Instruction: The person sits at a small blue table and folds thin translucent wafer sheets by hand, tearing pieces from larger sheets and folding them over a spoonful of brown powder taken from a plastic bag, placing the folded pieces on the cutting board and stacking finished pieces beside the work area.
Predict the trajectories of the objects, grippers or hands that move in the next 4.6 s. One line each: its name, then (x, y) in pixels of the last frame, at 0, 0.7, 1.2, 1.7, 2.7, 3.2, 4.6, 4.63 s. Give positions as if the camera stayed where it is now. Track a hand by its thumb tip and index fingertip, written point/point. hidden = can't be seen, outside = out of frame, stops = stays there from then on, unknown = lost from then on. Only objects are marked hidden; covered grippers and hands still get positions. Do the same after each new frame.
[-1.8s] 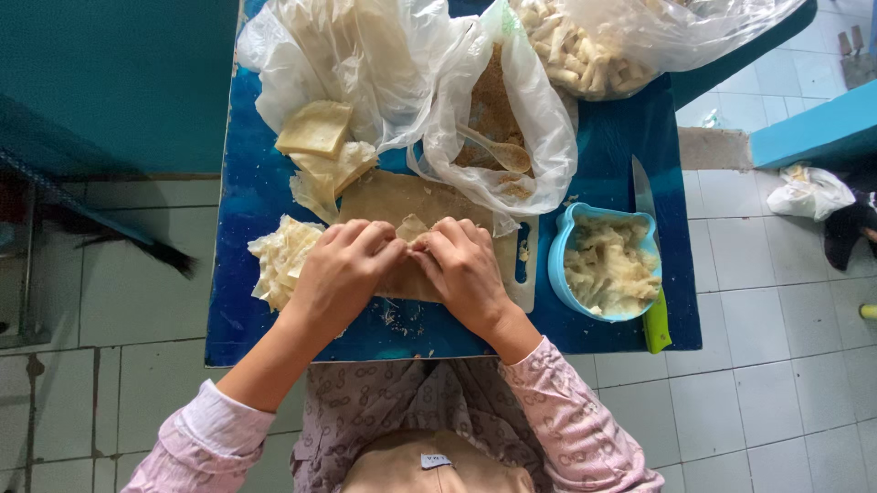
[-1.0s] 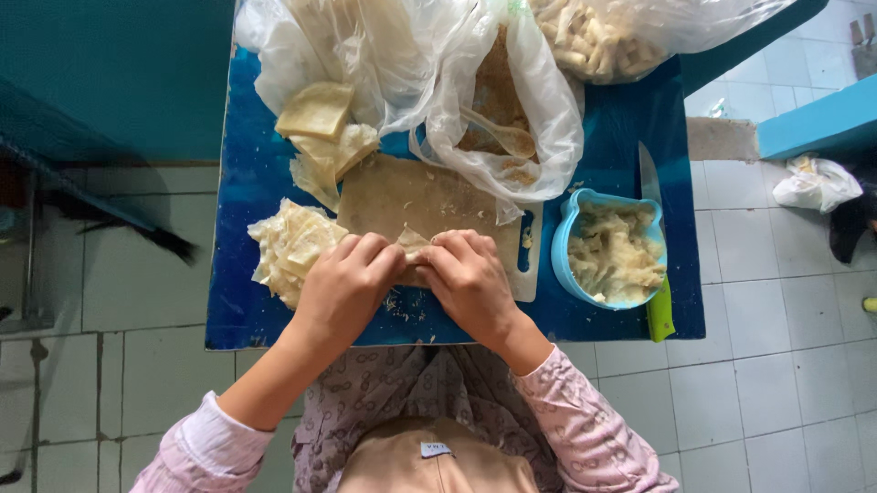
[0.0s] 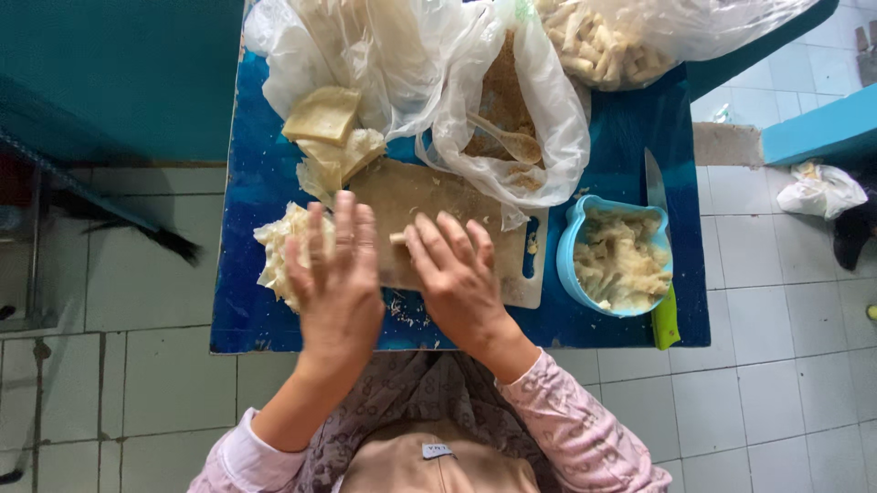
small rolled wafer sheet: (406, 237) (520, 150) hidden hidden hidden hidden hidden hidden
thin triangular wafer sheet: hidden hidden hidden hidden (323, 263) (319, 272) (419, 277) (429, 276)
left hand: (353, 264)/(361, 209) (298, 270)/(269, 230) (284, 276)/(265, 243) (278, 272)/(261, 253) (323, 259)/(327, 243) (339, 282)/(326, 240) (400, 275)/(404, 255) (405, 274)/(408, 258)
right hand: (421, 261)/(412, 223) (529, 179)/(538, 166) outside (312, 261)/(319, 254) (337, 266)/(336, 250) (333, 243)/(331, 246) (430, 262)/(428, 251) (436, 258)/(433, 248)

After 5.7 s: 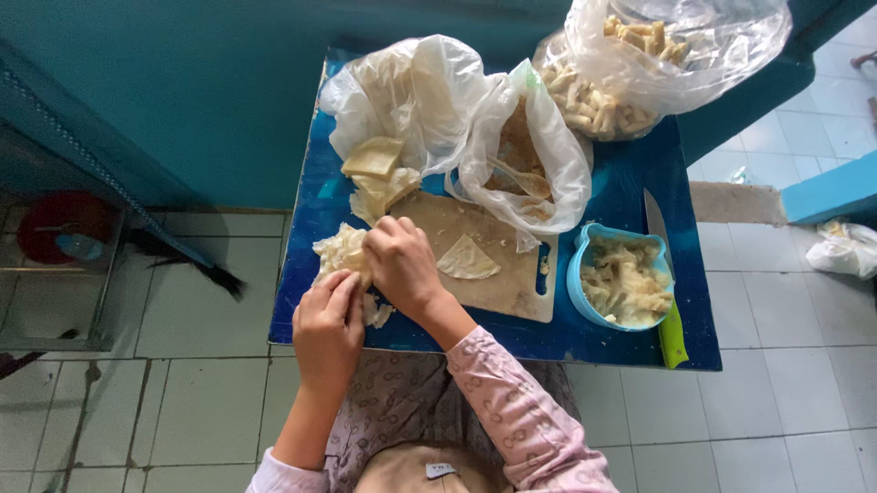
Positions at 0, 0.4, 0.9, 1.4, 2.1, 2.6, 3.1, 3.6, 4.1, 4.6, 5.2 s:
translucent plastic spoon: (523, 179) (523, 179) (523, 179) (523, 179) (523, 179) (523, 179) (523, 179) (523, 179) (523, 179) (523, 179) (516, 160)
small torn wafer scrap: hidden (394, 296) (455, 306) (464, 272) hidden hidden hidden hidden hidden hidden hidden
left hand: (358, 293)/(354, 274) (383, 285)/(398, 274) (446, 304)/(444, 292) (451, 270)/(444, 257) (446, 272)/(442, 263) (440, 267)/(437, 258) (452, 279)/(448, 266) (448, 277)/(444, 265) (443, 269)/(439, 261) (444, 273)/(440, 254) (455, 264)/(445, 261)
right hand: (364, 248)/(366, 247) (411, 303)/(401, 295) (467, 298)/(463, 292) (479, 274)/(484, 264) (626, 343)/(613, 323) (596, 323)/(573, 299) (488, 265)/(458, 230) (600, 341)/(603, 286) (614, 364)/(619, 317) (542, 342)/(528, 310) (508, 153)/(510, 148)

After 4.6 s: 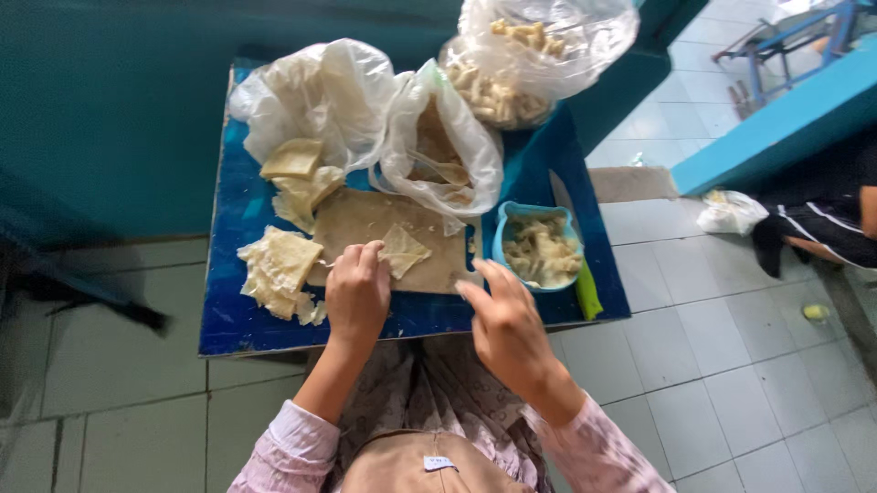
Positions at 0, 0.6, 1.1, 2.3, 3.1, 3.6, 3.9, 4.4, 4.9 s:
translucent plastic spoon: (444, 168) (438, 153) (434, 142) (413, 248) (431, 138) stops
left hand: (385, 264)/(379, 246) (395, 254)/(385, 253) (387, 259)/(372, 259) (391, 259)/(385, 260) (396, 262)/(392, 256) (397, 261)/(388, 251) (395, 271)/(397, 256) (397, 260)/(392, 257) (388, 273)/(390, 257)
right hand: (483, 311)/(467, 284) (431, 146)/(433, 142) (450, 127)/(451, 127) (431, 282)/(422, 266) (419, 258)/(427, 251) (408, 255)/(413, 242) (420, 272)/(411, 254) (411, 264)/(413, 258) (411, 264)/(409, 256)

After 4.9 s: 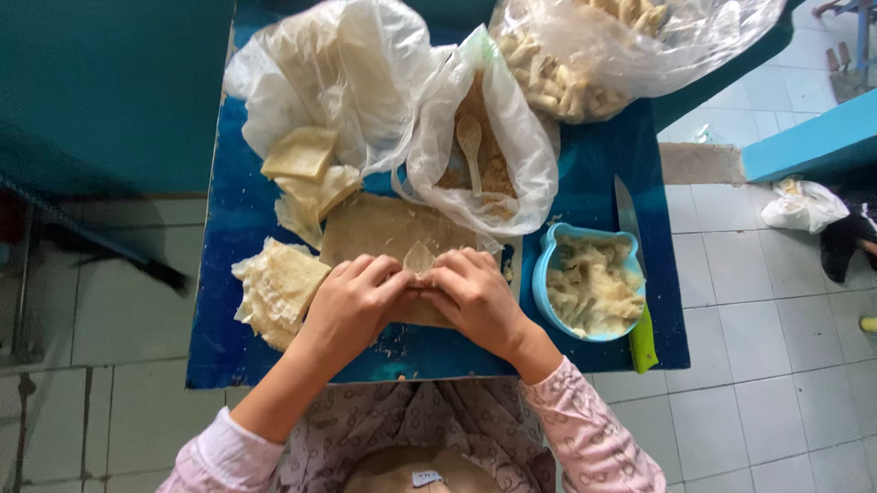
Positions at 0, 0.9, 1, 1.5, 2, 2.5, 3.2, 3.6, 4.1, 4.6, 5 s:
thin triangular wafer sheet: (418, 267) (422, 261) (421, 265) (417, 292) (423, 288) (419, 289) (419, 232) hidden hidden hidden hidden
thin wedge-shaped wafer sheet: hidden hidden hidden hidden hidden hidden hidden hidden (293, 266) (371, 203) (333, 224)
left hand: (402, 300)/(407, 282) (412, 270)/(403, 267) (411, 263)/(404, 258) (399, 310)/(399, 302) (394, 317)/(406, 269) (405, 317)/(411, 287) (259, 281)/(235, 238) (251, 279)/(244, 265) (276, 278)/(266, 272) (274, 271)/(269, 256) (289, 289)/(274, 280)
right hand: (430, 291)/(429, 281) (431, 268)/(438, 261) (432, 269)/(436, 260) (425, 303)/(430, 295) (440, 308)/(432, 272) (433, 312)/(426, 285) (427, 240)/(430, 232) outside (306, 264)/(311, 258) (380, 205)/(384, 199) (307, 279)/(312, 270)

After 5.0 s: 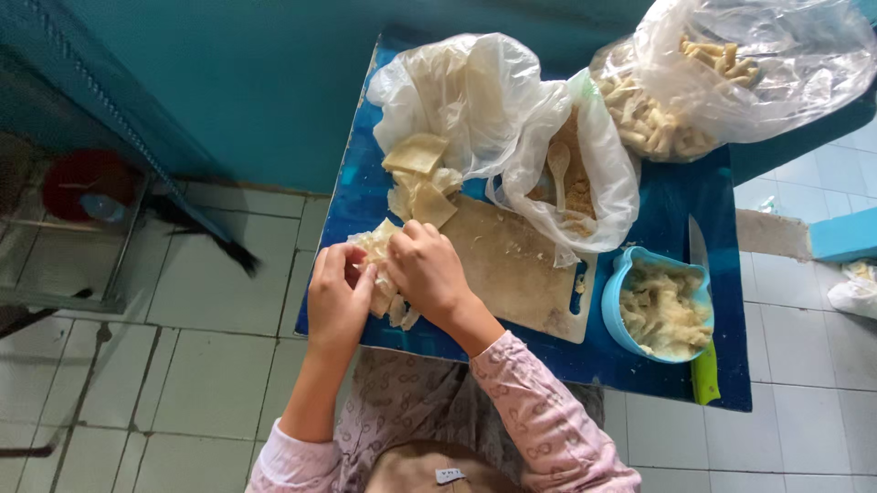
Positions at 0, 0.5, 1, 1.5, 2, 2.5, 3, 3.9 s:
thin triangular wafer sheet: (382, 242) (439, 223) (432, 269) (503, 300) (512, 275) (504, 279) stops
small torn wafer scrap: hidden hidden hidden hidden hidden (412, 301) (449, 321) (492, 292)
left hand: (372, 265)/(361, 255) (374, 266)/(375, 259) (415, 272)/(431, 258) (493, 289)/(501, 272) (502, 273)/(497, 246) (375, 324)/(386, 322) (438, 319)/(451, 312) (480, 285)/(467, 287)
right hand: (388, 260)/(394, 253) (468, 214)/(463, 212) (449, 314)/(440, 291) (516, 294)/(514, 278) (529, 270)/(526, 245) (421, 310)/(424, 303) (469, 321)/(459, 315) (510, 290)/(519, 300)

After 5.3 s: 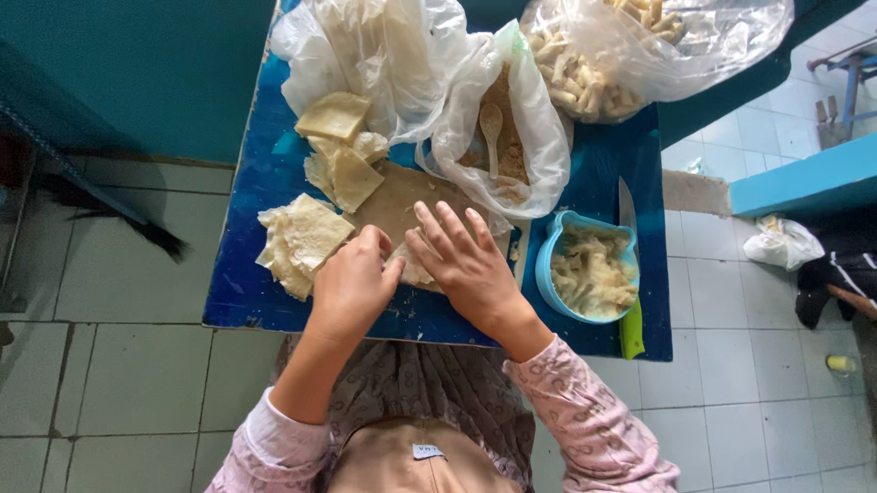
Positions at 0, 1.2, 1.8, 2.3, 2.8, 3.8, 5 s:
translucent plastic spoon: (492, 130) (492, 130) (497, 120) (499, 134) (439, 266) (488, 148) (488, 148)
left hand: (401, 261)/(382, 248) (389, 264)/(375, 261) (392, 269)/(380, 269) (389, 270)/(375, 268) (393, 269)/(383, 269) (411, 272)/(402, 264) (405, 280)/(413, 265)
right hand: (442, 260)/(413, 229) (516, 203)/(514, 198) (513, 130)/(515, 132) (525, 145)/(524, 150) (481, 279)/(477, 277) (502, 195)/(515, 168) (435, 289)/(425, 270)

